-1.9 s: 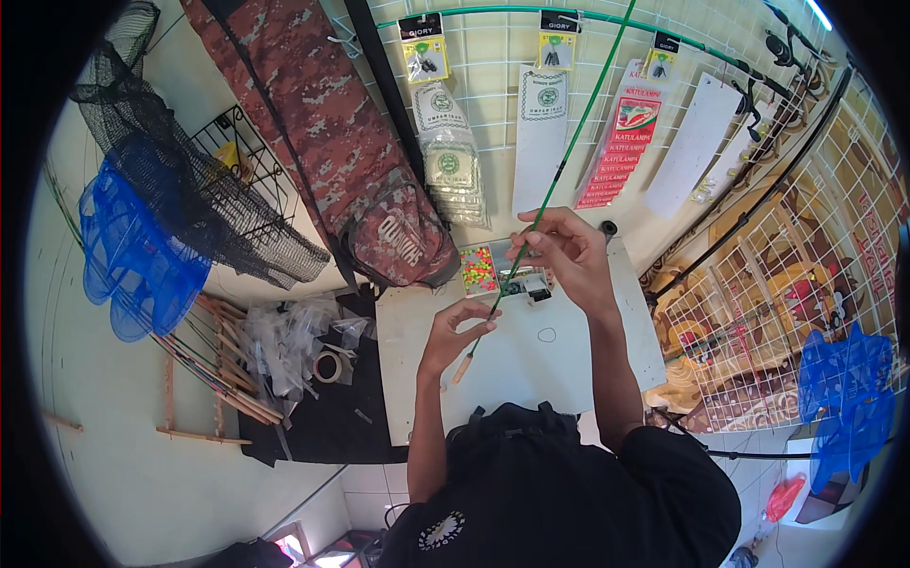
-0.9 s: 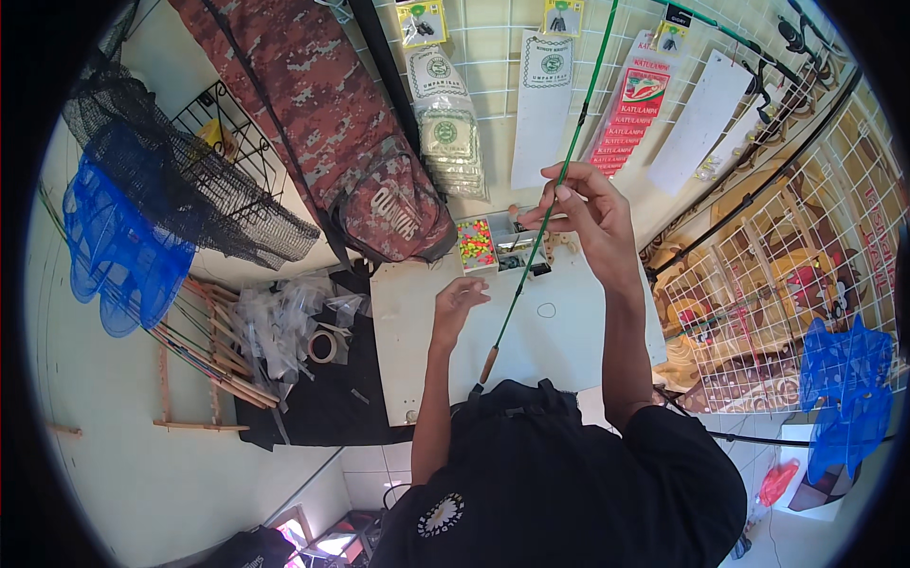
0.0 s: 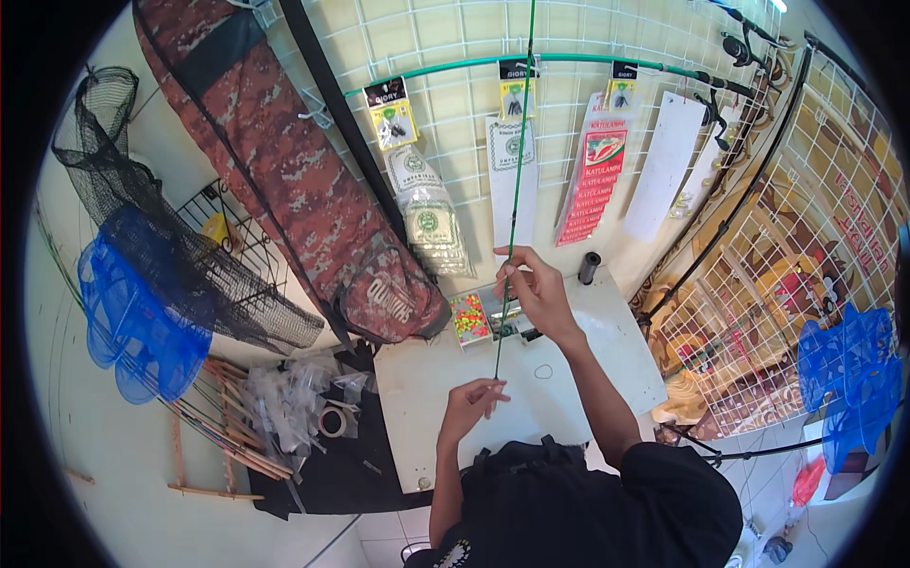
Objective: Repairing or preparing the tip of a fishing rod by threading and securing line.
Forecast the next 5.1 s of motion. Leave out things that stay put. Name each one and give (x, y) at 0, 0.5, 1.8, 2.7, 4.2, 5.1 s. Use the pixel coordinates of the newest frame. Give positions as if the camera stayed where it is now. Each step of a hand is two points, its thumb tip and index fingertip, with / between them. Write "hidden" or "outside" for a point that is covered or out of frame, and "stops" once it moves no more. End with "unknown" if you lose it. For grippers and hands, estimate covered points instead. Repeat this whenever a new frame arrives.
green fishing rod with wooden handle: (515, 220) (529, 233) (498, 214) (509, 259) (492, 262) (492, 262)
small wooden line spool: hidden (443, 436) (443, 436) (443, 436) (445, 430) (412, 399)
left hand: (496, 386)/(505, 386) (507, 397)/(515, 403) (511, 420)/(506, 438) (430, 409)/(425, 400) (451, 442)/(440, 412) (420, 405)/(400, 388)
right hand: (510, 271)/(500, 253) (517, 288)/(510, 272) (504, 289)/(508, 261) (512, 327)/(513, 318) (484, 390)/(486, 387) (493, 390)/(476, 376)

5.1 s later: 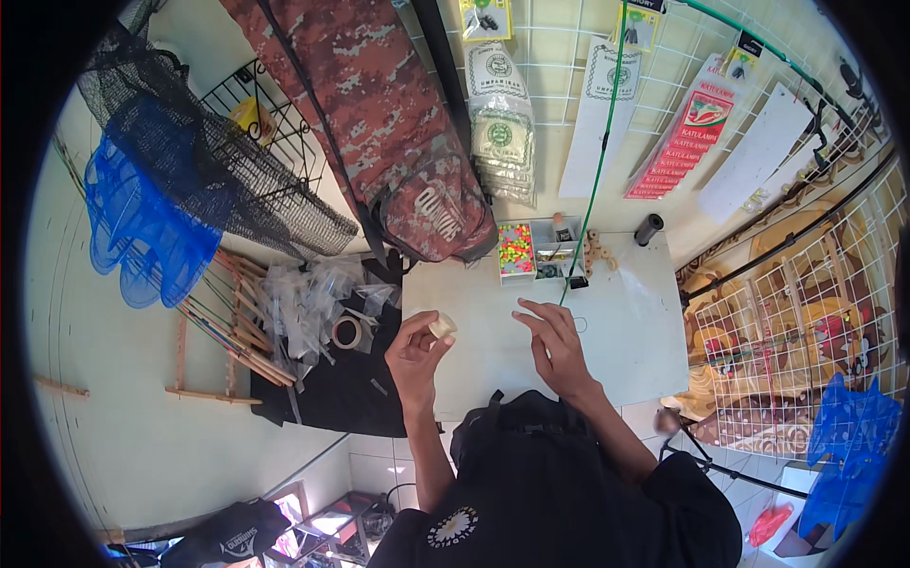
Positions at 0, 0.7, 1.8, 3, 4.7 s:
small wooden line spool: (442, 327) (442, 315) (491, 337) (507, 340) (500, 340)
left hand: (450, 337)/(432, 313) (461, 331)/(434, 304) (492, 347)/(490, 326) (505, 354)/(501, 328) (500, 356)/(497, 336)
right hand: (532, 337)/(518, 317) (489, 345)/(480, 349) (509, 360)/(507, 363) (521, 373)/(517, 375) (520, 373)/(518, 371)

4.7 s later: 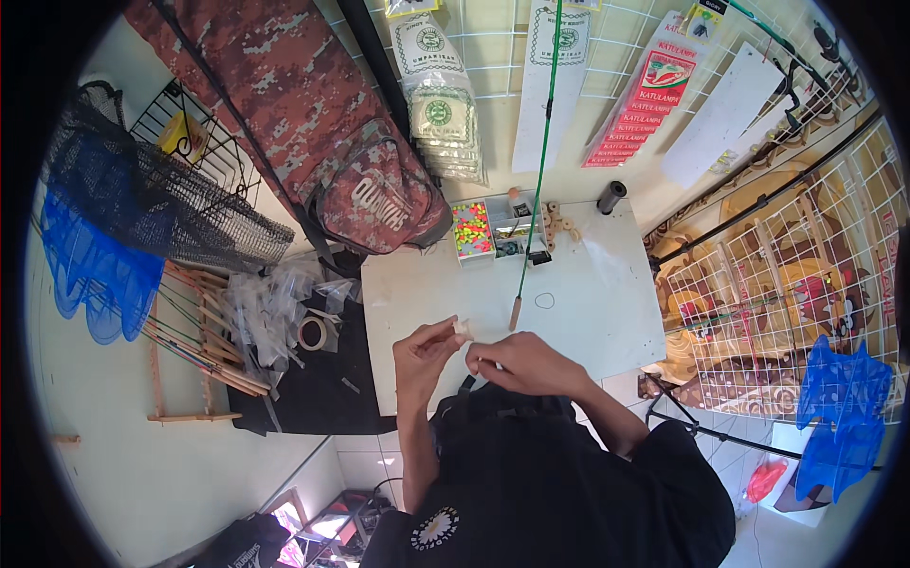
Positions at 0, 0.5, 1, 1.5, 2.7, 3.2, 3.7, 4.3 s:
green fishing rod with wooden handle: (542, 168) (542, 168) (542, 168) (542, 168) (530, 169) (560, 172) stops
small wooden line spool: (462, 328) (472, 327) (468, 320) (498, 333) (512, 315) (516, 318) stops
black rubber band: (545, 301) (545, 301) (545, 301) hidden hidden (542, 304) (557, 314) (528, 319)
left hand: (464, 345)/(458, 324) (480, 341)/(472, 322) (459, 325)/(460, 305) (502, 344)/(500, 324) (514, 322)/(510, 307) stops
right hand: (486, 361)/(484, 359) (487, 337)/(485, 329) (498, 338)/(493, 332) (513, 318)/(502, 311) (535, 299)/(534, 292) (544, 312)/(549, 308) (565, 308)/(566, 306) (523, 332)/(530, 302)

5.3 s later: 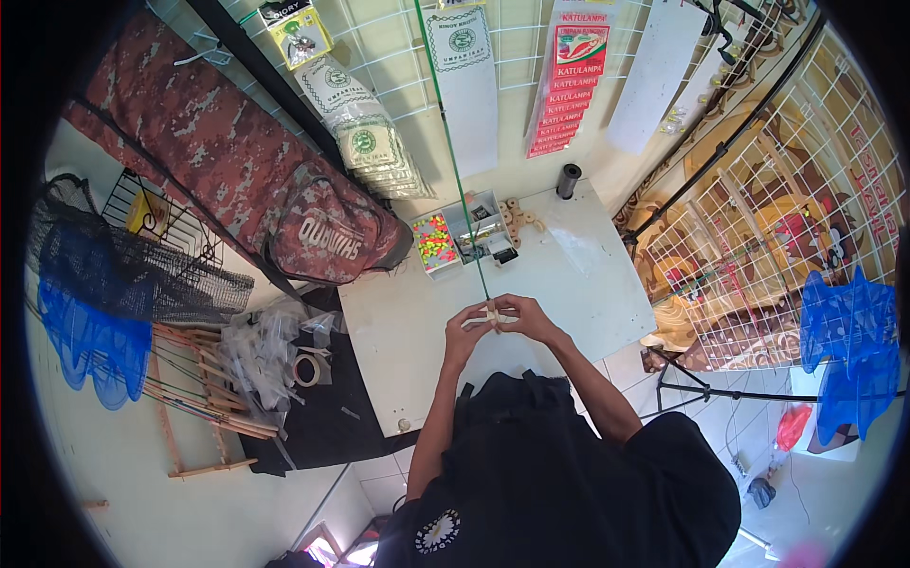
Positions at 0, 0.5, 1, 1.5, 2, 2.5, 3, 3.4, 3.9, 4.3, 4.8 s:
green fishing rod with wooden handle: (456, 173) (463, 173) (464, 172) (471, 173) (489, 173) (480, 173) (495, 170) (508, 171) (495, 171) (507, 171) (516, 170)
left hand: (493, 324)/(488, 308) (494, 322)/(489, 304) (489, 319)/(484, 304) (492, 322)/(491, 310) (494, 325)/(492, 311) (495, 325)/(490, 313) (493, 324)/(487, 300) (486, 311)/(485, 308) (487, 335)/(483, 330) (501, 351)/(496, 330) (497, 358)/(499, 336)
right hand: (495, 330)/(490, 306) (497, 325)/(493, 304) (495, 331)/(494, 302) (510, 314)/(494, 304) (503, 318)/(491, 303) (500, 325)/(491, 311) stops

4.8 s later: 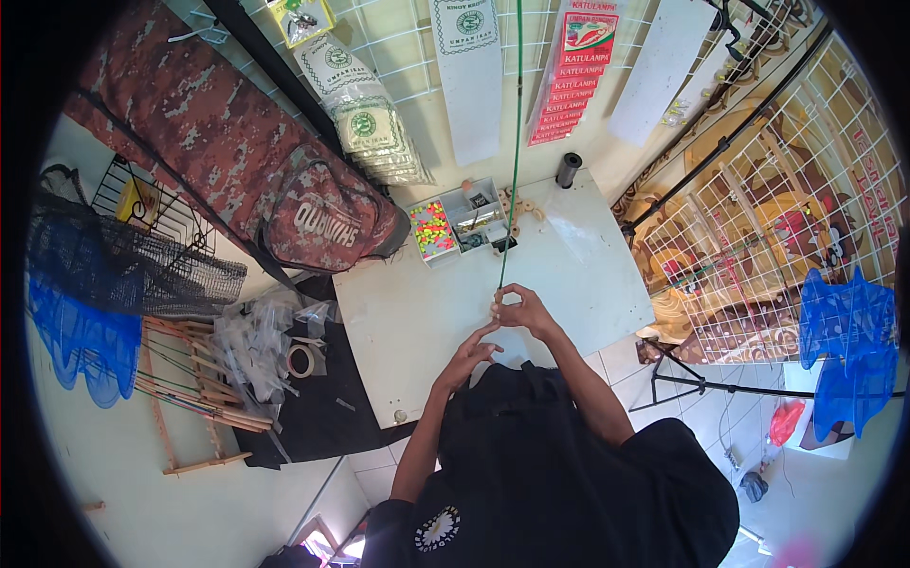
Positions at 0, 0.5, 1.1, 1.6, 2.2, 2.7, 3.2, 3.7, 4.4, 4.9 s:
green fishing rod with wooden handle: (516, 156) (497, 173) (526, 142) (608, 187) (772, 275) (760, 264) (742, 273) (723, 269) (713, 269) (720, 257)
small wooden line spool: (495, 311) (493, 319) (513, 348) (587, 410) (657, 441) (689, 382) (677, 341) hidden hidden hidden
left hand: (495, 348)/(496, 325) (497, 289)/(487, 258) (531, 300)/(532, 274) (590, 355)/(594, 337) (661, 360)/(671, 328) (781, 268)/(785, 239) (744, 272)/(746, 265) (719, 274)/(720, 270) (715, 273)/(715, 271) (726, 261)/(729, 252)
right hand: (494, 308)/(495, 299) (490, 319)/(492, 310) (513, 348)/(511, 339) (647, 329)/(645, 296) (712, 339)/(705, 332) (680, 325)/(677, 318) (695, 309)/(702, 298) (690, 291)/(692, 281) (681, 287)/(683, 277) (679, 279)/(676, 278)

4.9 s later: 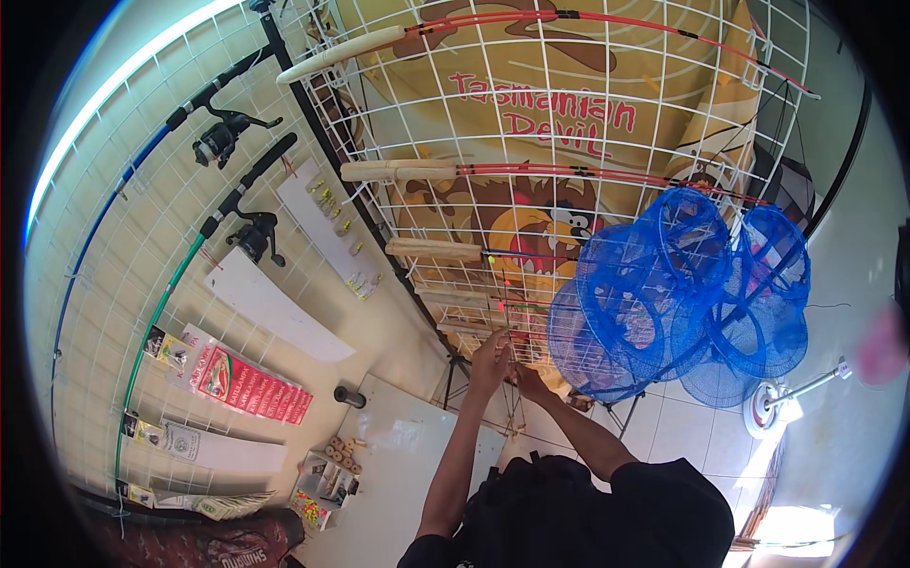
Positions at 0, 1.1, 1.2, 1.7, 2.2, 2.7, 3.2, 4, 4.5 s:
green fishing rod with wooden handle: (509, 341) (496, 350) (521, 339) (508, 375) hidden hidden hidden hidden hidden
left hand: (509, 346)/(508, 332) (496, 344)/(489, 322) (521, 331)/(517, 310) (488, 406)/(484, 396) (450, 495)/(443, 492) outside outside outside unknown
right hand: (513, 371)/(511, 372) (503, 374)/(505, 349) (528, 374)/(532, 355) (523, 409)/(518, 404) (492, 441)/(483, 440) (436, 525)/(430, 524) outside outside outside

